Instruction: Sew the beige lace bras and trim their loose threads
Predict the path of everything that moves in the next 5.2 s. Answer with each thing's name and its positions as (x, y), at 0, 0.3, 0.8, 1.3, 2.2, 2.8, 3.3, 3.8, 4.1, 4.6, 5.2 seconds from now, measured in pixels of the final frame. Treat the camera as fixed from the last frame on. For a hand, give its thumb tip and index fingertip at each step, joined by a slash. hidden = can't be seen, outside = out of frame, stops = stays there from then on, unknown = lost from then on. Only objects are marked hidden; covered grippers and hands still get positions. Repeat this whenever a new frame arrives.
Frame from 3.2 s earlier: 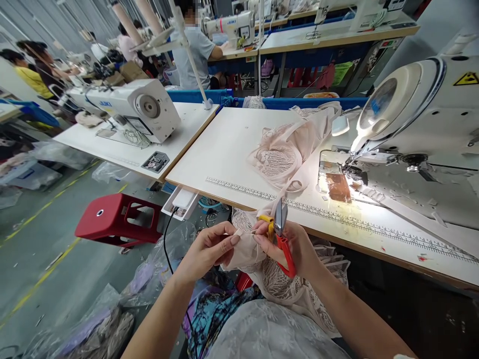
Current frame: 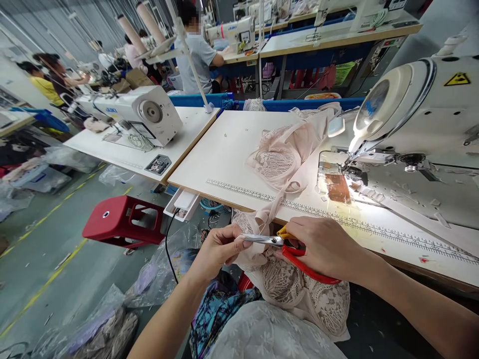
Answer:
red and yellow scissors: (284, 244) (288, 247) (285, 246) (288, 244) (273, 263) (279, 277) (416, 330) outside (334, 265) (273, 189) (217, 224)
beige lace bra: (293, 285) (296, 287) (296, 290) (294, 288) (272, 283) (272, 330) (336, 337) (306, 311) (293, 297) stops
beige lace bra: (248, 221) (248, 221) (248, 221) (248, 221) (248, 221) (248, 221) (248, 221) (248, 221) (251, 228) (227, 245) (230, 253)
left hand: (254, 239)/(244, 251) (257, 240)/(245, 252) (264, 249)/(254, 256) (260, 245)/(251, 254) (243, 283)/(253, 286) (239, 305)/(236, 270) (272, 345)/(285, 346) (254, 289)/(251, 270) (260, 248)/(263, 245) (170, 225)/(181, 226) (210, 233)/(222, 239)
right hand: (279, 246)/(293, 244) (280, 249)/(297, 251) (286, 244)/(294, 243) (287, 245)/(307, 250) (263, 266)/(258, 255) (269, 289)/(271, 286) (400, 316)/(408, 316) (369, 354)/(359, 334) (326, 261)/(314, 244) (263, 197)/(276, 195) (200, 233)/(214, 232)

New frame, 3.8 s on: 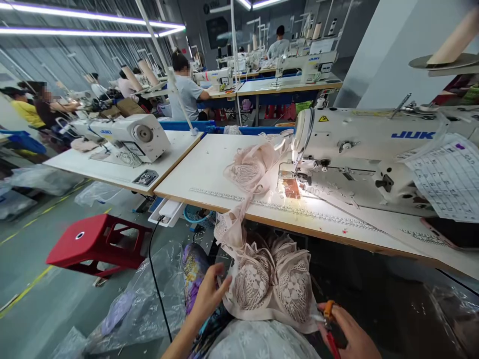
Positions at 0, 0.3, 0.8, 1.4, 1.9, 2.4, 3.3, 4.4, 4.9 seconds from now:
red and yellow scissors: (329, 327) (285, 241) (238, 186) (196, 216) (230, 268) (232, 265) (235, 249) (247, 252) (250, 248)
beige lace bra: (271, 287) (256, 270) stops
beige lace bra: (230, 228) (229, 228) (205, 242) (207, 250) (221, 270) (222, 275) (229, 281) (229, 274) (227, 271)
left hand: (230, 279)/(229, 265) (232, 235)/(237, 238) (157, 213)/(166, 219) (190, 225)/(201, 232) (206, 254)/(208, 260) (210, 257)/(214, 263) (221, 263)/(224, 269) (212, 264)/(220, 269) (207, 268)/(215, 263)
right hand: (321, 316)/(312, 300) (280, 239)/(272, 228) (231, 192)/(241, 190) (181, 222)/(194, 223) (217, 272)/(223, 267) (220, 265)/(230, 268) (217, 256)/(226, 259) (232, 260)/(234, 258) (234, 255)/(239, 256)

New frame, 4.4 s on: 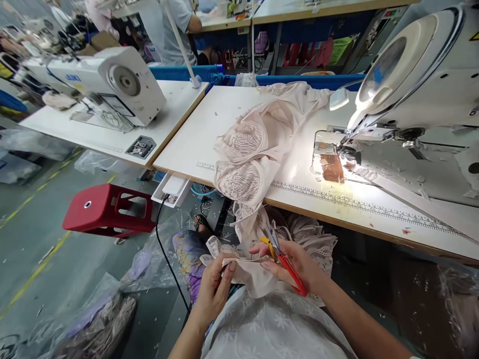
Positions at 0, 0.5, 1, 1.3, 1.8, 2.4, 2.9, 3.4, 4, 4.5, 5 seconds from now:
red and yellow scissors: (280, 256) (283, 251) (279, 261) (289, 255) (264, 252) (260, 240) (256, 225) (261, 224) (270, 219) stops
beige lace bra: (251, 269) (251, 267) (247, 262) (248, 263) (233, 264) (230, 258) (225, 254) (222, 266) (226, 284) (222, 272) (221, 267)
left hand: (233, 264)/(242, 268) (228, 270)/(237, 263) (226, 261)/(233, 260) (224, 261)/(230, 259) (221, 254)/(221, 233) (229, 237)/(232, 241) (217, 230)/(221, 230) (215, 219)/(219, 223) (216, 222)/(218, 227) (217, 220)/(216, 226) (217, 227)/(214, 235)
right hand: (261, 266)/(262, 261) (263, 259)/(268, 259) (260, 255)/(267, 256) (262, 254)/(268, 250) (250, 250)/(253, 247) (239, 240)/(242, 229) (230, 233)/(238, 224) (231, 221)/(238, 217) (236, 221)/(246, 217) (239, 221)/(240, 210) (252, 235)/(270, 220)

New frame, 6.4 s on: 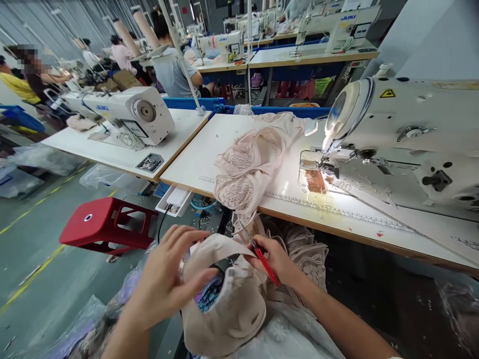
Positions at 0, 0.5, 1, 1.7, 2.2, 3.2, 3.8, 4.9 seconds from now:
red and yellow scissors: (258, 252) (374, 291) (343, 346) (261, 184) (237, 219) (270, 267) (263, 256) (259, 251)
beige lace bra: (225, 297) (285, 267) (283, 280) stops
beige lace bra: (240, 177) (240, 177) (240, 177) (223, 228) (182, 307) (230, 265) (233, 255) (234, 254)
left hand: (219, 271)/(220, 246) (240, 277)/(263, 269) (237, 285)/(245, 267) (193, 244)/(200, 251) (100, 274)/(111, 261) (235, 260)/(230, 270) (235, 246)/(231, 236) (235, 245)/(233, 255)
right hand: (245, 258)/(253, 258) (346, 271)/(350, 273) (335, 337)/(327, 326) (260, 184)/(262, 183) (227, 219)/(232, 222) (259, 279)/(275, 280) (249, 256)/(253, 255) (246, 250)/(250, 253)

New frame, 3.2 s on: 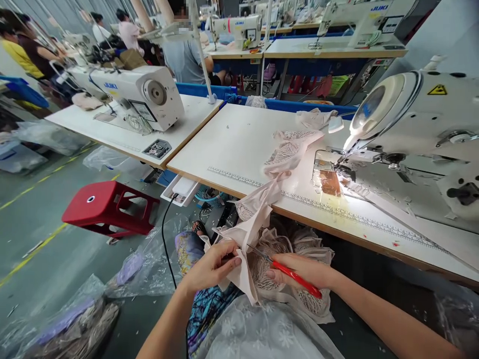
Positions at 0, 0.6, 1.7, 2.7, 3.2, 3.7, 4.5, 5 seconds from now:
red and yellow scissors: (278, 266) (273, 255) (268, 249) (279, 253) (285, 256) (286, 249) (278, 239) (265, 231)
beige lace bra: (239, 261) (242, 250) (243, 250) (256, 259) (257, 258) (254, 252) (250, 239) (249, 242)
left hand: (245, 256)/(238, 266) (245, 242)/(240, 232) (245, 241)/(241, 251) (238, 252)/(238, 256) (241, 249)/(241, 254) (233, 243)/(234, 246) (240, 229)/(241, 233) (237, 228)/(242, 231)
right hand: (267, 278)/(283, 280) (258, 254)/(262, 252) (255, 247)/(259, 251) unknown

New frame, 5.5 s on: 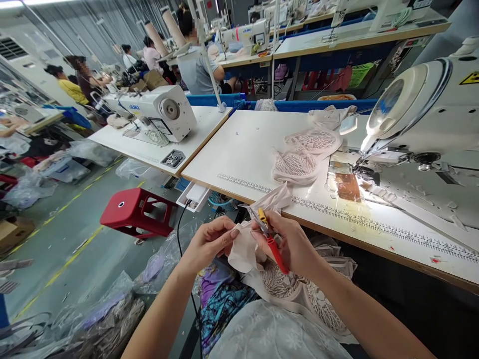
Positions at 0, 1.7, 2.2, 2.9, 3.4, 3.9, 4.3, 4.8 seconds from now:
red and yellow scissors: hidden (278, 265) (306, 254) (349, 237) (272, 170) (235, 209) (249, 223) (284, 271)
beige lace bra: (245, 249) (245, 273) (321, 302) (303, 293) stops
beige lace bra: (295, 168) (295, 168) (295, 168) (287, 179) (222, 225) (220, 253) (259, 245) (255, 245)
left hand: (240, 230)/(237, 241) (212, 253)/(225, 249) (215, 274)/(218, 284) (251, 221)/(255, 227) (191, 196)/(189, 207) (205, 231)/(209, 238) (245, 238)/(246, 245) (242, 255)/(233, 266)

